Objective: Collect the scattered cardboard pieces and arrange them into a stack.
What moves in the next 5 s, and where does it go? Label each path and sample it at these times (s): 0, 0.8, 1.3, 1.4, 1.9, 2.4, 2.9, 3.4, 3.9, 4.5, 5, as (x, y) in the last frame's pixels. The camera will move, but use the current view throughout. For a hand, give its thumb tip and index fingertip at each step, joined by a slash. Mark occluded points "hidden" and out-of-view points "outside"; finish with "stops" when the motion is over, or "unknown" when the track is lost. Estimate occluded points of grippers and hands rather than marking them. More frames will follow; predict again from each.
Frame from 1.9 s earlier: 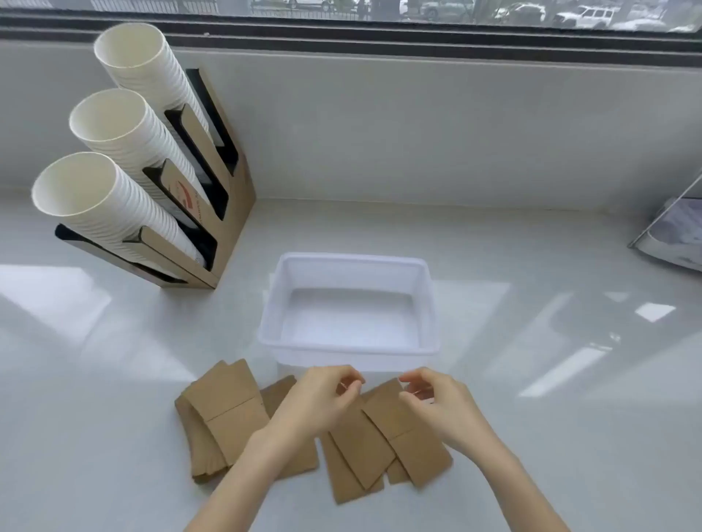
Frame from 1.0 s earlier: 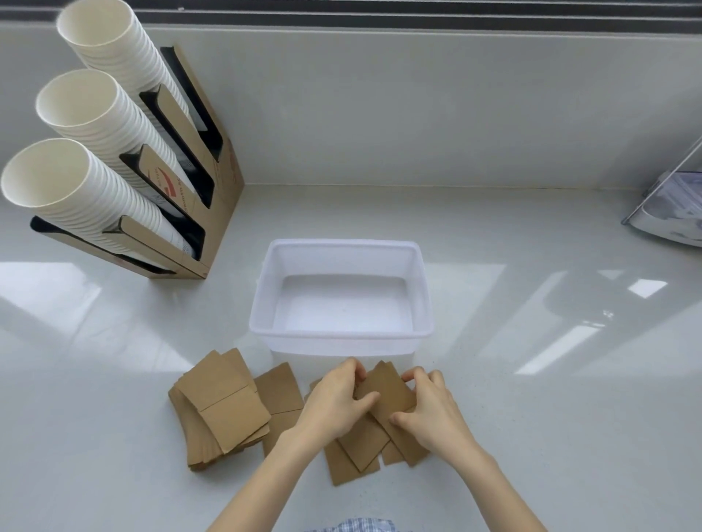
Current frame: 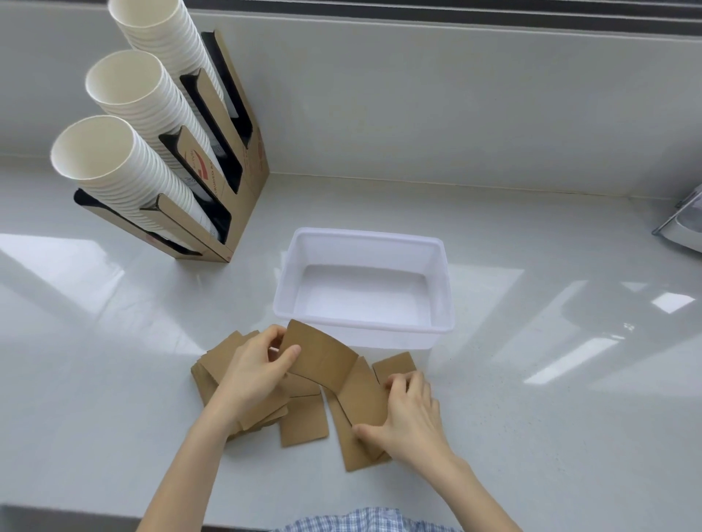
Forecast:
brown cardboard sleeve: (363, 399) (401, 387) (419, 378) (417, 378) (384, 349) (350, 363) (332, 368) (328, 373) hidden hidden hidden
brown cardboard sleeve: (395, 371) (395, 371) (395, 371) (395, 371) (395, 371) (395, 371) (402, 395) (417, 391) (353, 388) (307, 375) (303, 372)
brown cardboard sleeve: (351, 441) (351, 441) (351, 441) (351, 441) (351, 441) (351, 441) (351, 441) (351, 441) (351, 441) (351, 441) (362, 401)
left hand: (297, 344)/(300, 345) (296, 350)/(292, 350) (292, 362)/(293, 360) (299, 366)/(298, 364) (337, 371)/(346, 346) (336, 378)/(337, 355) (314, 373)/(313, 359) (309, 370)/(309, 360) (332, 378)/(332, 368) (292, 365)/(291, 353) (287, 362)/(286, 350)
right hand: (354, 419)/(386, 375) (420, 373)/(417, 375) (441, 364)/(431, 368) (433, 365)/(422, 360) (381, 366)/(421, 311) (378, 364)/(400, 352) (386, 409)/(425, 378) (427, 384)/(415, 364) (370, 368)/(354, 342) (352, 399)/(380, 356) (351, 421)/(374, 374)

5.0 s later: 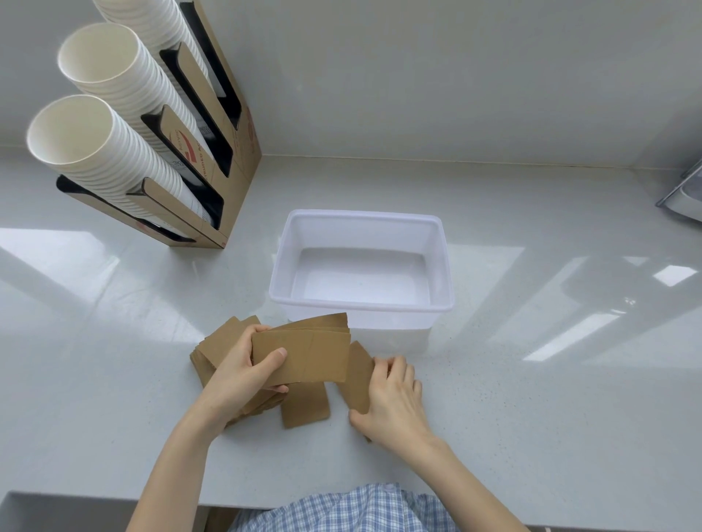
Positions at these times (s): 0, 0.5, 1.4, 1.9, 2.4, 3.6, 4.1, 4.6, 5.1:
brown cardboard sleeve: (358, 382) (390, 360) (314, 363) (256, 361) (253, 363) (289, 366) hidden hidden hidden
brown cardboard sleeve: (305, 404) (305, 404) (305, 404) (305, 404) (291, 400) (377, 364) (336, 364) (382, 360) (384, 366)
left hand: (285, 346)/(283, 333) (293, 347)/(292, 338) (299, 347)/(299, 343) (242, 343)/(246, 336) (241, 344)/(246, 334) (280, 347)/(282, 341) (319, 342)/(319, 342) (356, 362)/(354, 344) (359, 376)/(349, 336)
right hand: (352, 402)/(374, 355) (389, 387)/(397, 325) (332, 376)/(321, 324) (307, 390)/(331, 338) (276, 435)/(317, 398) (393, 393)/(394, 340) (354, 384)/(356, 324) (405, 367)/(404, 343) (408, 380)/(403, 334)

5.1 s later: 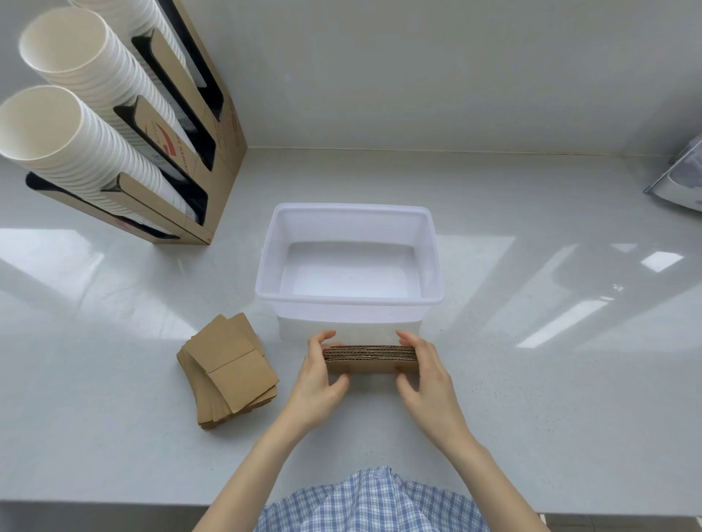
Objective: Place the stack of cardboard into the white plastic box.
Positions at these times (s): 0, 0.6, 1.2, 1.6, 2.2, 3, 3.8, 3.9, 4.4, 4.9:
brown cardboard sleeve: (371, 362) (371, 359) (313, 338) (237, 349) (224, 359) hidden hidden hidden hidden hidden
stack of brown cardboard sleeves: (228, 367) (228, 367) (228, 367) (228, 367) (185, 374) (197, 368) (203, 388) (211, 386) (326, 341) (330, 344)
left hand: (349, 371)/(339, 331) (346, 365)/(346, 346) (290, 329)/(287, 317) (218, 325)/(219, 304) (221, 351)/(178, 357) (243, 352)/(211, 347) (250, 385)/(242, 341) (268, 389)/(254, 337) (347, 382)/(329, 312) (348, 381)/(316, 294)
right hand: (399, 373)/(393, 328) (400, 367)/(392, 339) (338, 351)/(337, 338) (261, 342)/(266, 342) (248, 354)/(259, 344) (249, 364)/(251, 330) (263, 388)/(272, 325) (275, 389)/(272, 319) (344, 376)/(362, 295) (348, 388)/(359, 311)

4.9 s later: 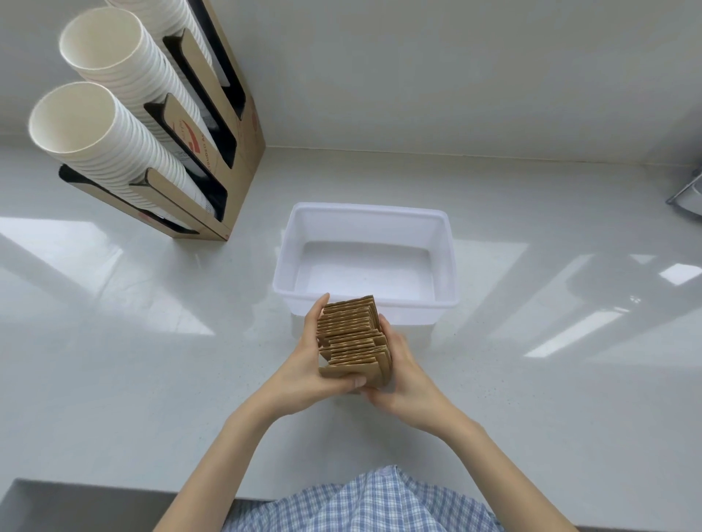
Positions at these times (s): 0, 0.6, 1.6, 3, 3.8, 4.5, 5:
stack of brown cardboard sleeves: (353, 342) (353, 344) (343, 348) (368, 358) (354, 349) (353, 330) (361, 229)
left hand: (363, 380)/(333, 293) (365, 371)/(356, 301) (331, 374)/(315, 318) (353, 395)/(336, 328) (331, 346)/(333, 306) (333, 309)/(338, 269) (277, 229)/(280, 216)
right hand: (362, 388)/(374, 312) (359, 381)/(371, 311) (363, 379)/(388, 307) (385, 383)/(408, 321) (374, 368)/(376, 324) (350, 325)/(347, 290) (356, 223)/(355, 244)

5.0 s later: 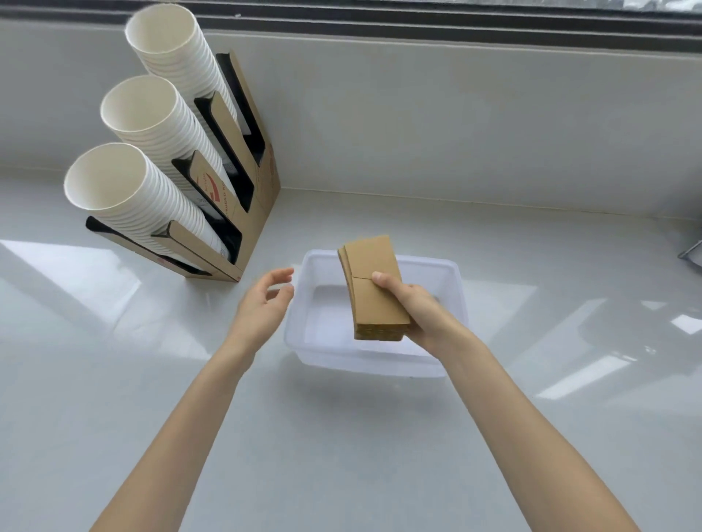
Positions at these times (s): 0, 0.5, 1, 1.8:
stack of brown cardboard sleeves: (374, 287) (339, 308) (326, 314) (320, 312)
right hand: (369, 278)/(366, 298) (328, 290)/(340, 311) (334, 286)/(354, 306) (332, 303)/(342, 303)

